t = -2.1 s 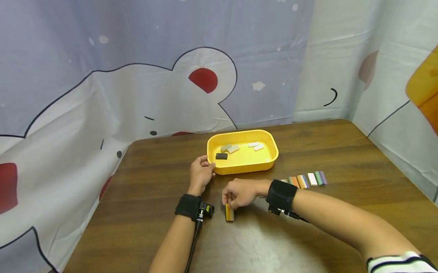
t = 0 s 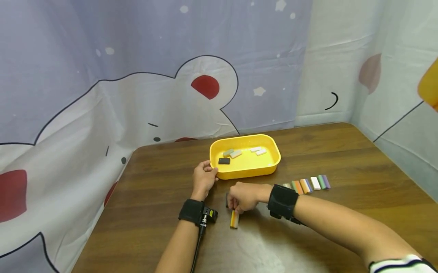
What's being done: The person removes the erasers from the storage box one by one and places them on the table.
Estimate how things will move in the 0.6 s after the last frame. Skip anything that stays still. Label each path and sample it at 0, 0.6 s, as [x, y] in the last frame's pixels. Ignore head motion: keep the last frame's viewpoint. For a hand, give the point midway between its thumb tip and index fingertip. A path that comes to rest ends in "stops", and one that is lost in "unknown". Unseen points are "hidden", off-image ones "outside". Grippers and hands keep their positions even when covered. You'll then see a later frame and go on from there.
right hand: [232, 210] [227, 181]

